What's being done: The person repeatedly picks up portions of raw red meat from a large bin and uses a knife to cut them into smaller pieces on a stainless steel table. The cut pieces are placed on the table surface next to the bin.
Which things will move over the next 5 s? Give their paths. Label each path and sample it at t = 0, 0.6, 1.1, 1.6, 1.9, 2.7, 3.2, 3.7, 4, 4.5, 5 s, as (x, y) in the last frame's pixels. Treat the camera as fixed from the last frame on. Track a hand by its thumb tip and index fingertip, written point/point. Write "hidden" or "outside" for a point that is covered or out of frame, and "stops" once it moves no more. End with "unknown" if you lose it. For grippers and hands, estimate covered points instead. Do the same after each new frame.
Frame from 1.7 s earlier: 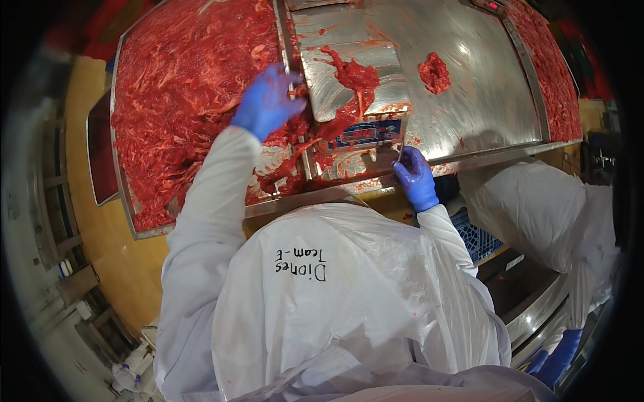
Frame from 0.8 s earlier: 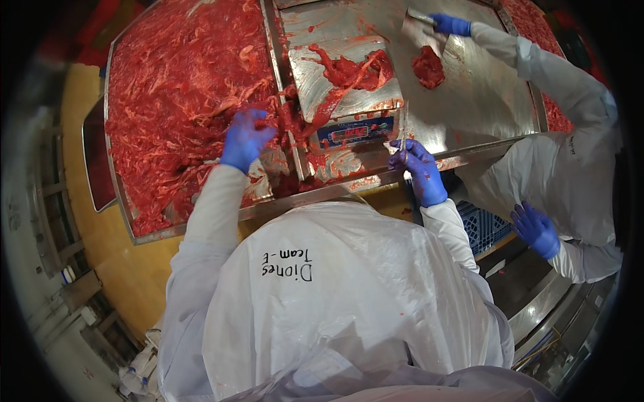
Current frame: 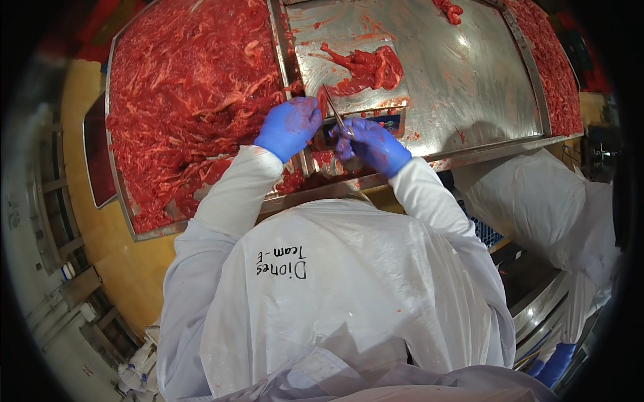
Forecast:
metal scissors: (337, 116) (329, 94) (385, 144) (381, 62) (349, 113) (331, 128) (373, 134) (405, 139) stops
raw red meat portion: (369, 68) (369, 68) (369, 68) (357, 70) (362, 74) (362, 74) (430, 60) (448, 70) stops
raw red meat portion: hidden hidden hidden hidden hidden hidden hidden (276, 141) (330, 84) (352, 75) (352, 75)
left hand: (316, 111)/(309, 111) (312, 106)/(309, 88) (248, 128)/(237, 117) (328, 88)/(325, 62) (322, 102)/(320, 93) (298, 120)/(298, 111) (223, 130)/(209, 121) (282, 149)/(278, 138) (337, 105)/(343, 91) (305, 137)/(302, 116) (306, 87)/(301, 65)
right hand: (348, 128)/(336, 137) (331, 97)/(324, 103) (385, 152)/(379, 144) (356, 84)/(371, 56) (353, 138)/(346, 130) (333, 136)/(324, 137) (392, 60)/(403, 47) (392, 152)/(408, 135) stops

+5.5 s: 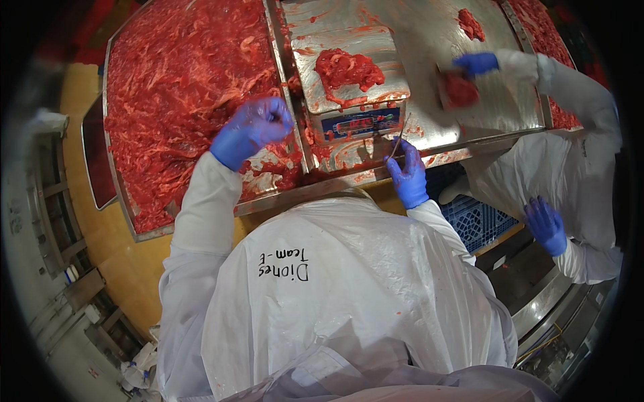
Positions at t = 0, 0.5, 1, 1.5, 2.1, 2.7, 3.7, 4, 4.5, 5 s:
metal scissors: (397, 141) (361, 96) (343, 100) (348, 120) (281, 136) (416, 106) (391, 142) (377, 142) stops
bunch of raw meat strips: hidden hidden hidden hidden hidden (245, 166) (286, 139) (307, 66) (347, 70) (353, 68)
thin raw meat trimming: (346, 102) (335, 95) (323, 89) (300, 85) hidden hidden hidden hidden hidden hidden
left hand: (286, 131)/(288, 126) (345, 115)/(341, 105) (312, 115)/(313, 106) (283, 106)/(284, 103) (291, 159)/(292, 148) (239, 158)/(223, 149) (281, 149)/(282, 137) (292, 81)/(296, 54) (277, 91)/(278, 68) (328, 78)/(328, 70)
right hand: (386, 159)/(397, 140) (368, 110)/(361, 107) (354, 115)/(342, 120) (360, 136)/(345, 140) (293, 146)/(286, 124) (403, 113)/(418, 96) (380, 152)/(395, 130) (369, 157)/(382, 134) stops

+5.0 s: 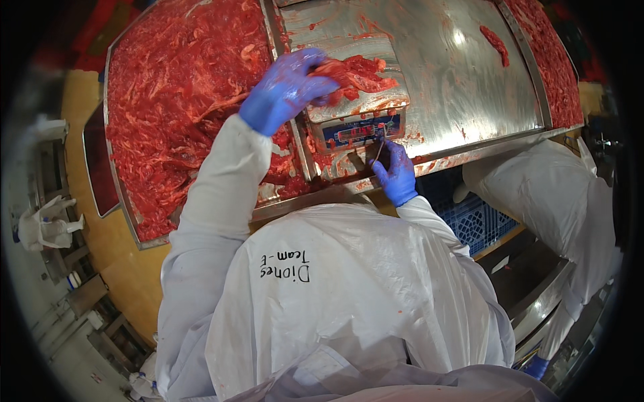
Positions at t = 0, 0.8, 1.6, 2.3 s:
metal scissors: (380, 148) (374, 113) (365, 116) (370, 134)
bunch of raw meat strips: (354, 76) (353, 84) (363, 84) (365, 83)
left hand: (330, 88)/(330, 80) (297, 85)/(293, 80) (303, 99)/(304, 94) (296, 96)/(298, 90)
right hand: (372, 163)/(386, 142) (376, 139)/(373, 130) (365, 135)/(362, 133) (376, 166)/(368, 157)

